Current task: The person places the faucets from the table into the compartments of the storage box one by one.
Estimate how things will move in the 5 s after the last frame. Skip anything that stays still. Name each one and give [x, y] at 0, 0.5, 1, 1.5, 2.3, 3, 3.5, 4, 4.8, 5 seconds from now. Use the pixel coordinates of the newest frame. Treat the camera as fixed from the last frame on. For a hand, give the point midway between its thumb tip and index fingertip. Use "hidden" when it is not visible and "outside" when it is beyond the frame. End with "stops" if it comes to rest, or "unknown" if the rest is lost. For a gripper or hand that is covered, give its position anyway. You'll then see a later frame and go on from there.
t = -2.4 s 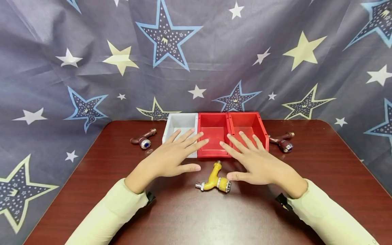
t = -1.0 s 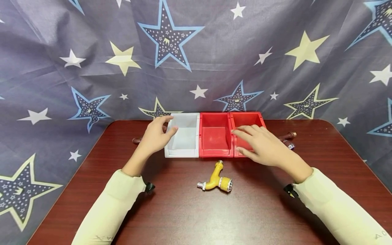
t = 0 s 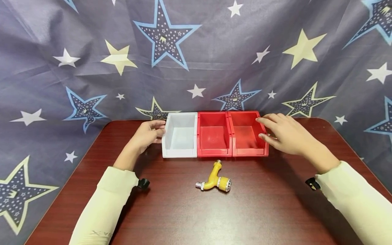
right hand: [252, 128] [265, 122] [271, 127] [267, 138] [271, 142] [269, 133] [267, 136] [269, 139] [271, 143] [271, 143]

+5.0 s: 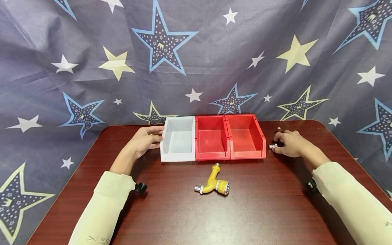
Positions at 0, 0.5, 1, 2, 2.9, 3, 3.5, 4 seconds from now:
brown faucet: [279, 141] [281, 137] [281, 126] [250, 127] [240, 136] [239, 137] [239, 139] [239, 141]
right hand: [268, 145] [269, 141] [269, 132] [241, 132] [233, 143] [233, 144] stops

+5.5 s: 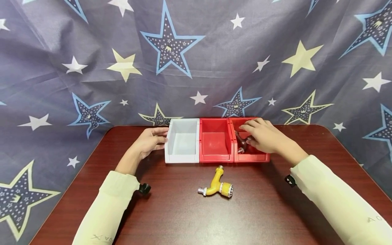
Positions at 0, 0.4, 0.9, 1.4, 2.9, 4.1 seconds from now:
right hand: [238, 134] [235, 136] [225, 151] [212, 169] [212, 189] [206, 195]

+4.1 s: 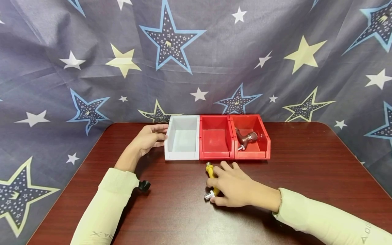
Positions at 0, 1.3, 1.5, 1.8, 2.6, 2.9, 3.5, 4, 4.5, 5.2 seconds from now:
yellow faucet: [214, 184] [216, 135] [216, 132] [213, 132] [212, 133] [211, 134] [209, 134] [208, 135] [208, 136] [210, 138]
right hand: [206, 193] [208, 145] [207, 141] [205, 140] [204, 142] stops

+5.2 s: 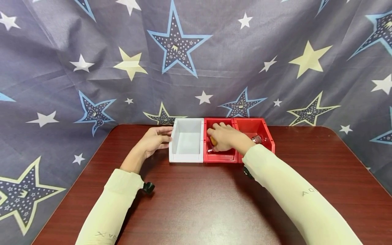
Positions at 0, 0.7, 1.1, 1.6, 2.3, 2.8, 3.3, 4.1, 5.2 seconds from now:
left hand: [169, 134] [169, 134] [169, 134] [169, 134] [169, 134] [169, 133] [169, 133] [164, 130] [153, 136]
right hand: [206, 143] [214, 134] [225, 126] [242, 124] [262, 126] [262, 131] stops

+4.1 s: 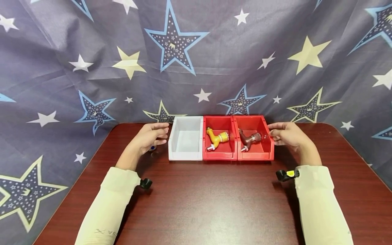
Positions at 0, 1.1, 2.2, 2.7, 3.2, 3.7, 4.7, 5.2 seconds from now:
brown faucet: [152, 148] [152, 148] [154, 141] [156, 141] [157, 142] [158, 143] [160, 144] [160, 139]
left hand: [163, 128] [152, 135] [152, 141] [153, 141] [155, 145] [154, 144] [155, 146] [153, 140]

